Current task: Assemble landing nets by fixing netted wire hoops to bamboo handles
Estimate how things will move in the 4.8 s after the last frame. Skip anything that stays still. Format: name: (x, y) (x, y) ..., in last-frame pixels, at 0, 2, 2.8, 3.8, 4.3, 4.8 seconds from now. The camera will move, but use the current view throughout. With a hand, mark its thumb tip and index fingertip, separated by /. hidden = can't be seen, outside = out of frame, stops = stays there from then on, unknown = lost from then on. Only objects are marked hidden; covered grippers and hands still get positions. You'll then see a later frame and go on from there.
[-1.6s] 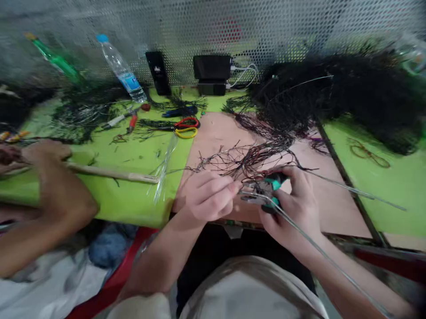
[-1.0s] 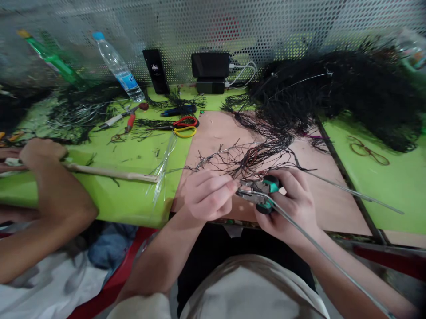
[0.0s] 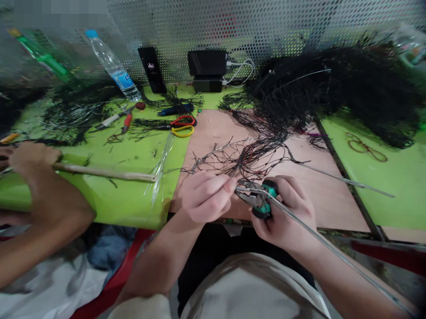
green-handled pliers: (263, 198) (378, 99) (310, 93) (314, 113) (316, 122) (318, 123)
wire hoop with black net: (252, 159) (258, 160) (232, 180) (243, 189) (245, 187) (250, 184)
left hand: (228, 188)/(237, 187) (227, 154)/(231, 152) (222, 124)/(227, 138) (259, 135)/(248, 160) (256, 131)/(257, 153) (262, 141)/(268, 153)
right hand: (255, 204)/(257, 205) outside (286, 120)/(307, 112) unknown

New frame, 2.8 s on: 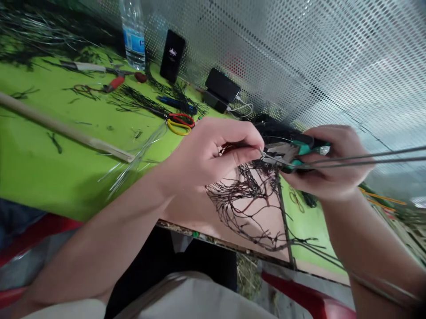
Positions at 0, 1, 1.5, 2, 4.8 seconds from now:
green-handled pliers: (301, 156) (298, 169) (296, 175) (297, 176) hidden
wire hoop with black net: (248, 197) (249, 207) (254, 205) (257, 204) (279, 198)
left hand: (259, 150)/(254, 161) (278, 170)/(260, 184) (277, 167)/(270, 182) (278, 175)/(275, 185) (281, 164)/(285, 173)

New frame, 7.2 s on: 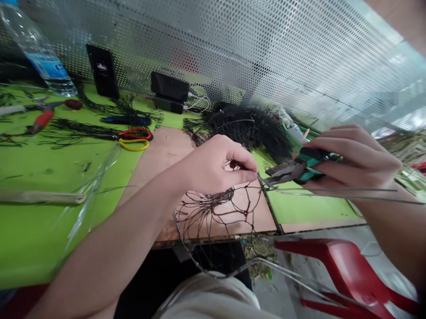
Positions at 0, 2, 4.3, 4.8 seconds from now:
green-handled pliers: (306, 166) (303, 167) hidden (303, 176)
left hand: (254, 176)/(258, 182) (253, 176)/(238, 184) (254, 166)/(248, 179) (251, 167)/(247, 181)

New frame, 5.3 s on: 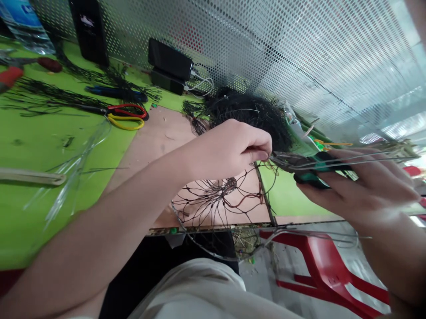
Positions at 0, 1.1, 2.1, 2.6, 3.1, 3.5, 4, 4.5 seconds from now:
green-handled pliers: (313, 168) (398, 183) (281, 220) (308, 211) (271, 237) (239, 259) (246, 261) (255, 266)
wire hoop with black net: (223, 195) (306, 108) (236, 192) (273, 203) (257, 186) (250, 197) (253, 202) (252, 211)
left hand: (264, 159)/(267, 165) (296, 59)/(311, 53) (231, 211)/(221, 208) (258, 222)/(253, 216) (242, 209)/(251, 206) (239, 237)/(247, 237) (248, 253)/(251, 252) (248, 259)/(256, 259)
right hand: (294, 177)/(318, 175) (352, 182)/(376, 171) (265, 221)/(276, 234) (289, 212)/(298, 221) unknown

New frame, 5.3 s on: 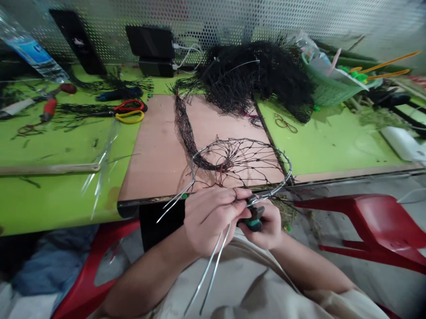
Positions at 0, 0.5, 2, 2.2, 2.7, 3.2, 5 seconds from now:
green-handled pliers: (254, 221) (256, 221) (263, 225) (263, 226) (269, 233) (271, 227) hidden
wire hoop with black net: (238, 166) (242, 167) (242, 167) (238, 166) (226, 160) (225, 155) (234, 162)
left hand: (249, 206)/(249, 208) (246, 209)/(254, 210) (245, 219)/(250, 216) (244, 218)/(250, 216) (242, 210)/(247, 209) (234, 194)/(241, 194) (244, 186)/(241, 193)
right hand: (239, 223)/(245, 224) (241, 225)/(243, 220) (249, 231)/(251, 230) (250, 234)/(253, 233) (260, 242)/(255, 240) (263, 235)/(251, 218) unknown

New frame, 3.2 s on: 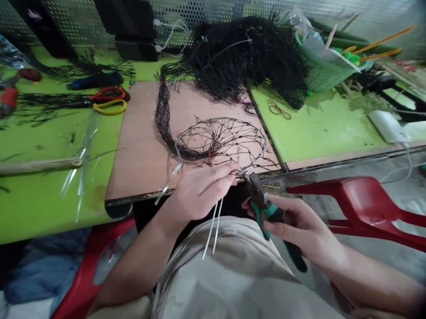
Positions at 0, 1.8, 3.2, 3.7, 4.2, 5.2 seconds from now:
green-handled pliers: (268, 214) hidden (307, 183) (299, 197) (290, 210) (241, 191)
wire hoop with black net: (218, 144) (228, 148) (223, 142) (205, 127) (209, 140) (251, 170)
left hand: (230, 184)/(236, 183) (240, 175)/(237, 182) (238, 175)/(242, 183) (237, 184)/(240, 193) (218, 168)/(218, 175) (220, 211)/(218, 208)

